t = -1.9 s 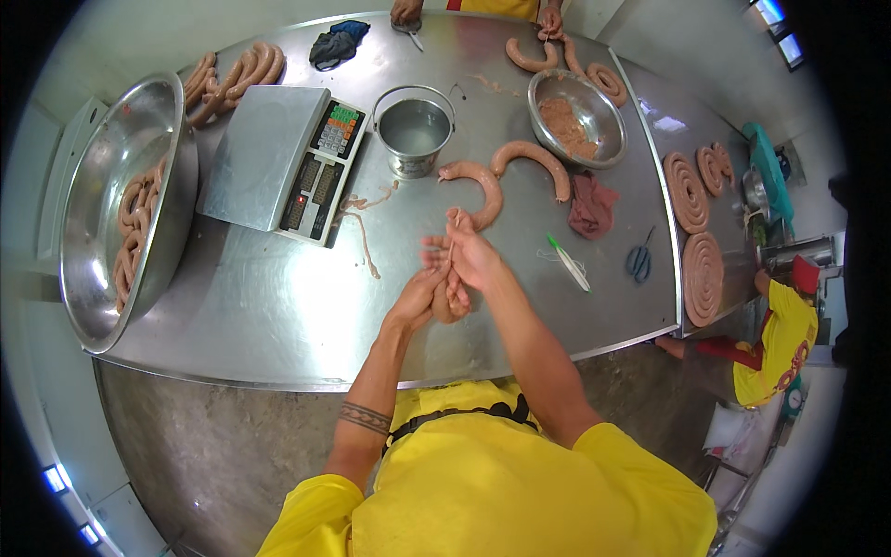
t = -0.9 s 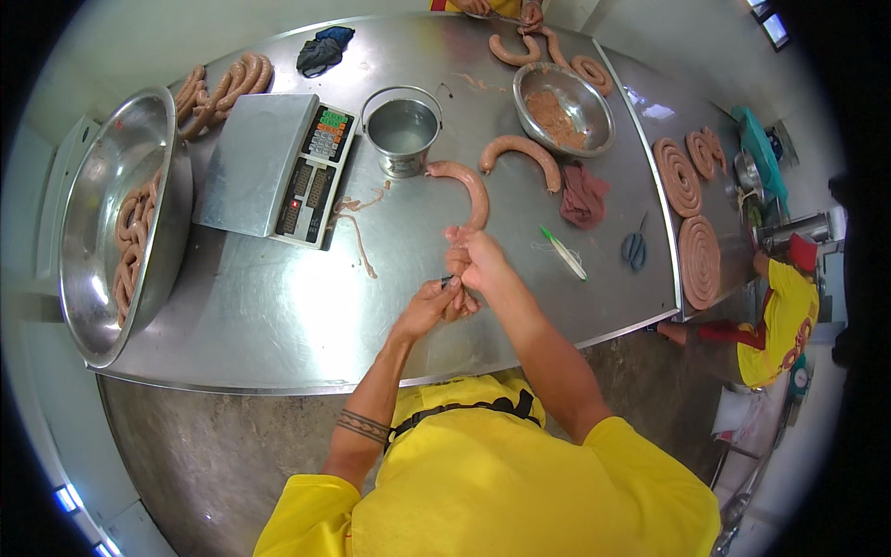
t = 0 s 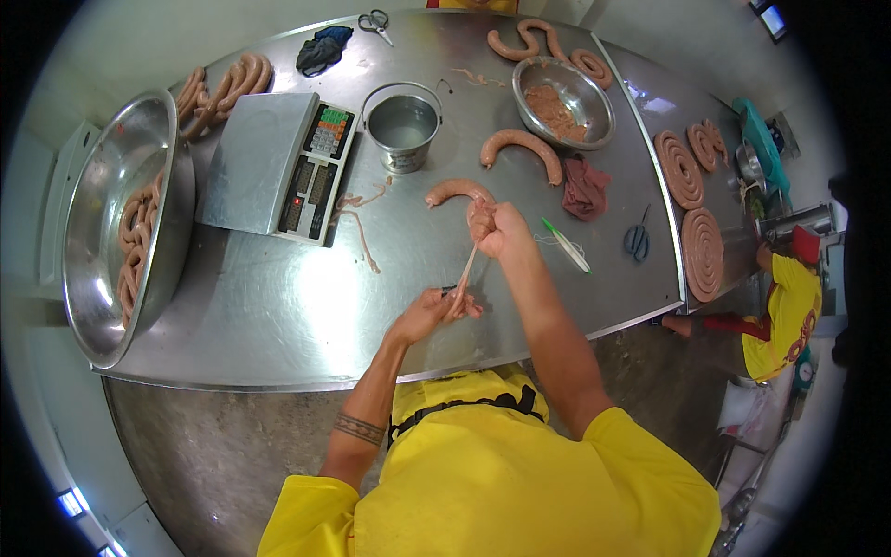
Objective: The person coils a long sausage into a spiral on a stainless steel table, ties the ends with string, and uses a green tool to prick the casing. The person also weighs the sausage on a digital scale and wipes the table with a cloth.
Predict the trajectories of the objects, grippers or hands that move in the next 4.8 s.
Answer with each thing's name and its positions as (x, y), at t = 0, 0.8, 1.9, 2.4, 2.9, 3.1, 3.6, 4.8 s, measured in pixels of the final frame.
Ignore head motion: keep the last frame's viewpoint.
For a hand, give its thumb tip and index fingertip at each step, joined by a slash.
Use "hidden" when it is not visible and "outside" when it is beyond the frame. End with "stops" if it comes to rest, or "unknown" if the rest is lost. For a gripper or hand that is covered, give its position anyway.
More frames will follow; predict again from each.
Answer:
curved raw sausage: (468, 188) (495, 176) (521, 198) (503, 180) stops
left hand: (462, 289)/(465, 314) (446, 349)/(443, 317) (559, 117)/(552, 110) (486, 239)/(484, 244) (474, 278)/(463, 291) (460, 297)/(451, 313) (362, 351)/(366, 365) (494, 250)/(485, 261)
right hand: (478, 203)/(475, 199) (490, 230)/(492, 232) (539, 284)/(532, 286) (519, 250)/(511, 258) (482, 237)/(478, 247) (498, 227)/(500, 234) (503, 231)/(496, 242) (616, 255)/(620, 259)

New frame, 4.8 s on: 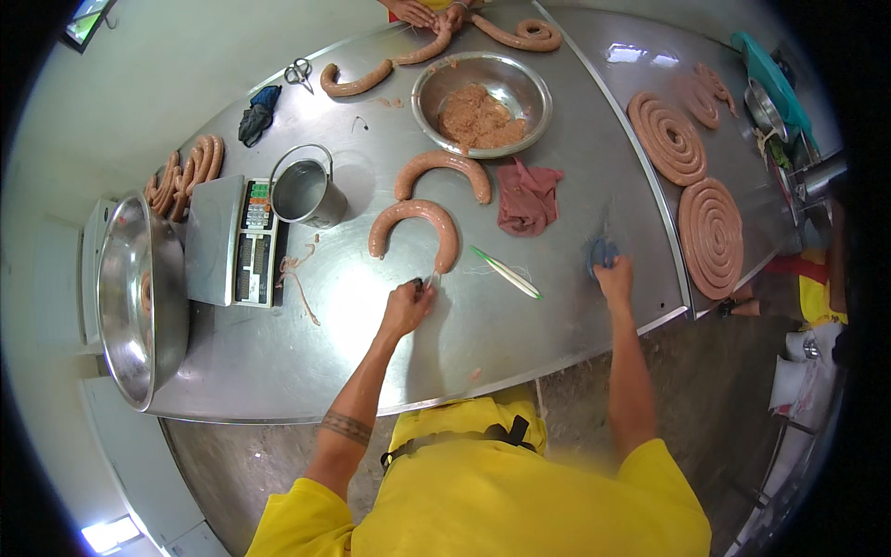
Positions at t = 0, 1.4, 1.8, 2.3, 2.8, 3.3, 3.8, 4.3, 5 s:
curved raw sausage: (426, 210) (418, 210) (415, 209) (217, 238) (217, 227) (219, 232) (248, 263) (388, 269) (419, 268)
green needle tool wound with white string: (505, 273) (505, 273) (505, 273) (505, 273) (505, 273) (505, 273) (505, 273) (505, 273) (523, 287)
blue-handled scissors: (603, 246) (631, 240) stops
left hand: (432, 285)/(429, 296) (326, 209)/(332, 198) (323, 175)/(327, 177) (309, 218)/(311, 216) (332, 302)/(334, 293) (255, 256)/(245, 248) (257, 266)/(259, 269) (417, 294)/(398, 285) (441, 328)/(438, 334)
right hand: (593, 261)/(602, 264) (537, 243)/(541, 233) (434, 225)/(442, 199) (240, 228)/(239, 214) (223, 227)/(233, 218) (528, 199)/(536, 178) (494, 253)/(500, 240) (485, 278)/(488, 260) (527, 289)/(529, 284)

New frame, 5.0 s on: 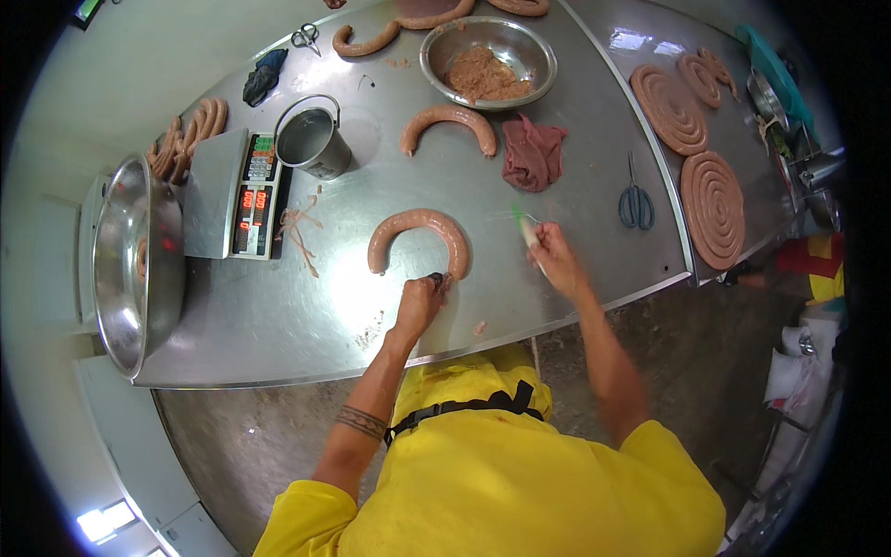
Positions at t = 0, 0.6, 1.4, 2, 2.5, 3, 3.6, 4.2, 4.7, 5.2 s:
curved raw sausage: (423, 219) (430, 220) (427, 225) (398, 241) (409, 234) (377, 248) (385, 234) (363, 246) (367, 240) (336, 255)
green needle tool wound with white string: (529, 237) (483, 281) (519, 305) (460, 184) (642, 221) (410, 265) (582, 314) (417, 271) (538, 277) (419, 303)
left hand: (443, 281)/(441, 289) (450, 278)/(461, 286) (458, 266)/(462, 283) (443, 295)/(446, 305) (438, 282)/(442, 295) (403, 286)/(410, 285) (412, 282)/(422, 289) (408, 282)/(415, 290) (404, 293)/(403, 302) (383, 331)/(379, 320)
right hand: (532, 242)/(534, 238) (457, 278)/(457, 283) (505, 307)/(513, 299) (448, 173)/(455, 180) (641, 193)/(625, 199) (400, 283)/(392, 267) (583, 281)/(578, 280) (425, 263)/(420, 258) (546, 252)/(536, 258) (432, 251)/(427, 267)

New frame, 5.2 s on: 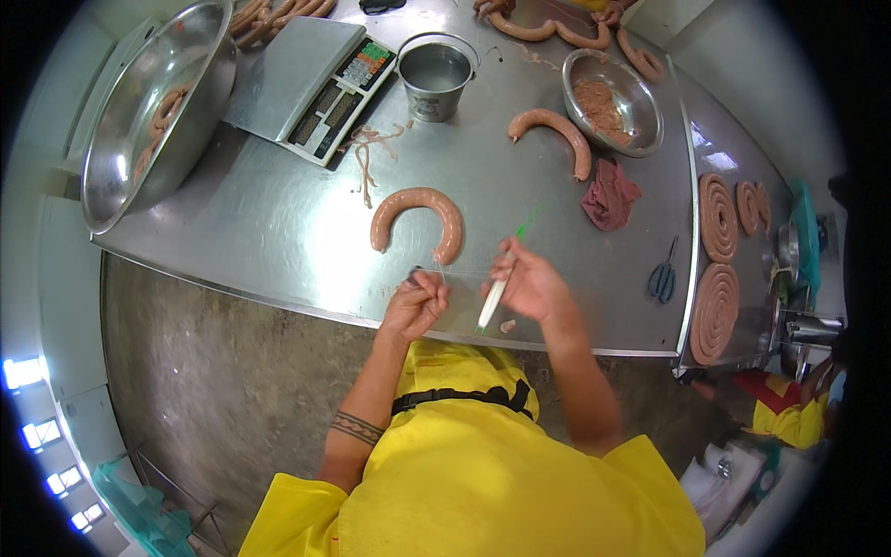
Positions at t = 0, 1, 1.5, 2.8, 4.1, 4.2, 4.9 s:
curved raw sausage: (420, 196) (436, 206) (447, 203) (453, 200) (416, 235) stops
curved raw sausage: (561, 123) (561, 123) (561, 123) (552, 130) (482, 215) (485, 215) (486, 228)
green needle tool wound with white string: (500, 281) (584, 368) (622, 339) (615, 237) (495, 299) (499, 295) (527, 371)
left hand: (429, 292)/(431, 279) (471, 281)/(478, 274) (509, 265)/(522, 260) (524, 177)/(512, 171) (474, 277)/(476, 290) (476, 279)/(477, 291) (456, 291)/(460, 299)
right hand: (514, 238)/(503, 250) (608, 342)/(595, 344) (644, 324)/(630, 316) (639, 224)/(630, 221) (492, 283)/(484, 282) (494, 286)/(488, 284) (520, 346)/(516, 339)

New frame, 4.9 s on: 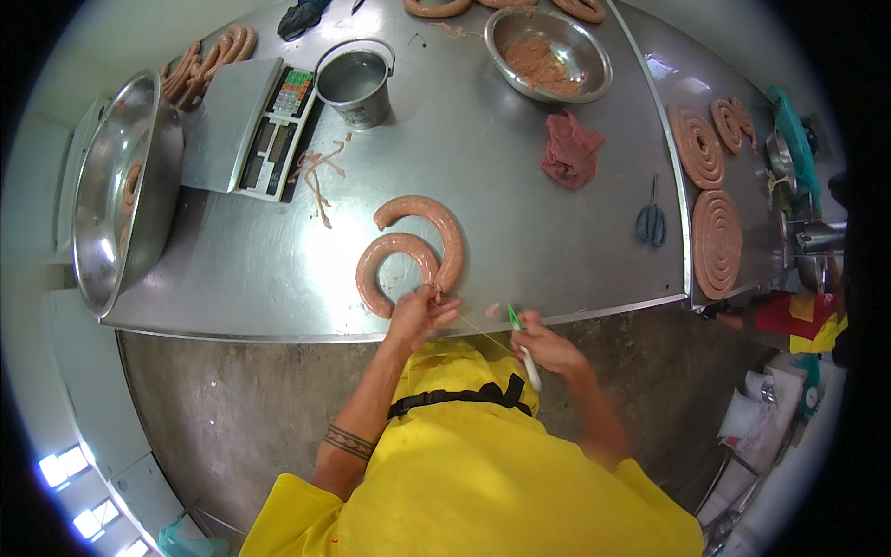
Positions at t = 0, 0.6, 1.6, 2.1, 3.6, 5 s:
curved raw sausage: (384, 245) (385, 247) (379, 235) (349, 234) (342, 255) (291, 293)
curved raw sausage: (443, 219) (446, 219) (456, 199) (445, 256) (429, 317) (378, 307)
green needle tool wound with white string: (525, 350) (474, 301) (527, 305) (417, 162) (455, 219) (379, 258)
left hand: (432, 287)/(439, 294) (443, 283)/(451, 290) (439, 233)/(443, 236) (392, 237)/(403, 244) (380, 263)/(388, 274) (327, 298)/(323, 288)
right hand: (512, 326)/(508, 320) (473, 272)/(460, 281) (522, 282)/(511, 306) (402, 137)/(398, 161) (458, 225)/(449, 212) (374, 272)/(366, 258)

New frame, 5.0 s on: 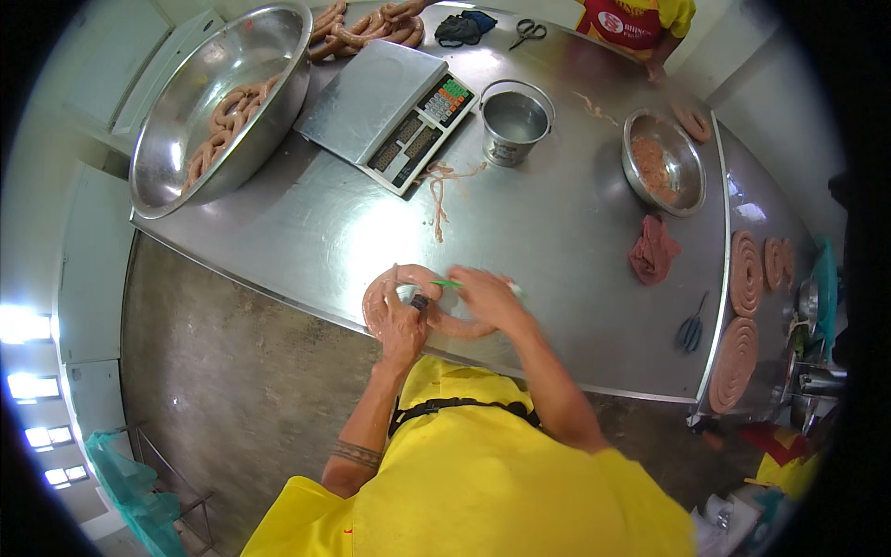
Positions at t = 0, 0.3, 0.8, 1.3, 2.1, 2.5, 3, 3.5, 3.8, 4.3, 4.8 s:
curved raw sausage: (380, 285) (380, 285) (406, 274) (391, 275) (184, 114) hidden hidden hidden hidden hidden hidden
curved raw sausage: (472, 330) (469, 324) (480, 342) (452, 331) (217, 105) hidden hidden hidden hidden hidden hidden
green needle tool wound with white string: (476, 285) (463, 266) (510, 273) (710, 343) (626, 337) (631, 393) (677, 365) (678, 371) (680, 369) stops
pink cloth: (653, 251) (653, 251) (653, 251) (653, 251) (653, 251) (653, 251) (653, 251) (619, 323) (445, 250) (543, 341) (489, 244)
left hand: (415, 303)/(415, 292) (422, 301)/(421, 289) (453, 295)/(453, 307) (424, 290)/(419, 303) (191, 84)/(184, 100) (219, 153)/(216, 147) (628, 279)/(628, 262) (611, 333)/(618, 313) (455, 239)/(454, 244) (533, 343)/(537, 344) (484, 246)/(485, 233)
right hand: (468, 296)/(464, 280) (452, 281)/(448, 267) (549, 254)/(540, 231) (722, 324)/(716, 325) (618, 330)/(621, 330) (630, 372)/(639, 372) (662, 374)/(676, 361) (665, 384)/(673, 371) (666, 385)/(675, 369) (668, 388)/(676, 374) (670, 366)/(680, 360)

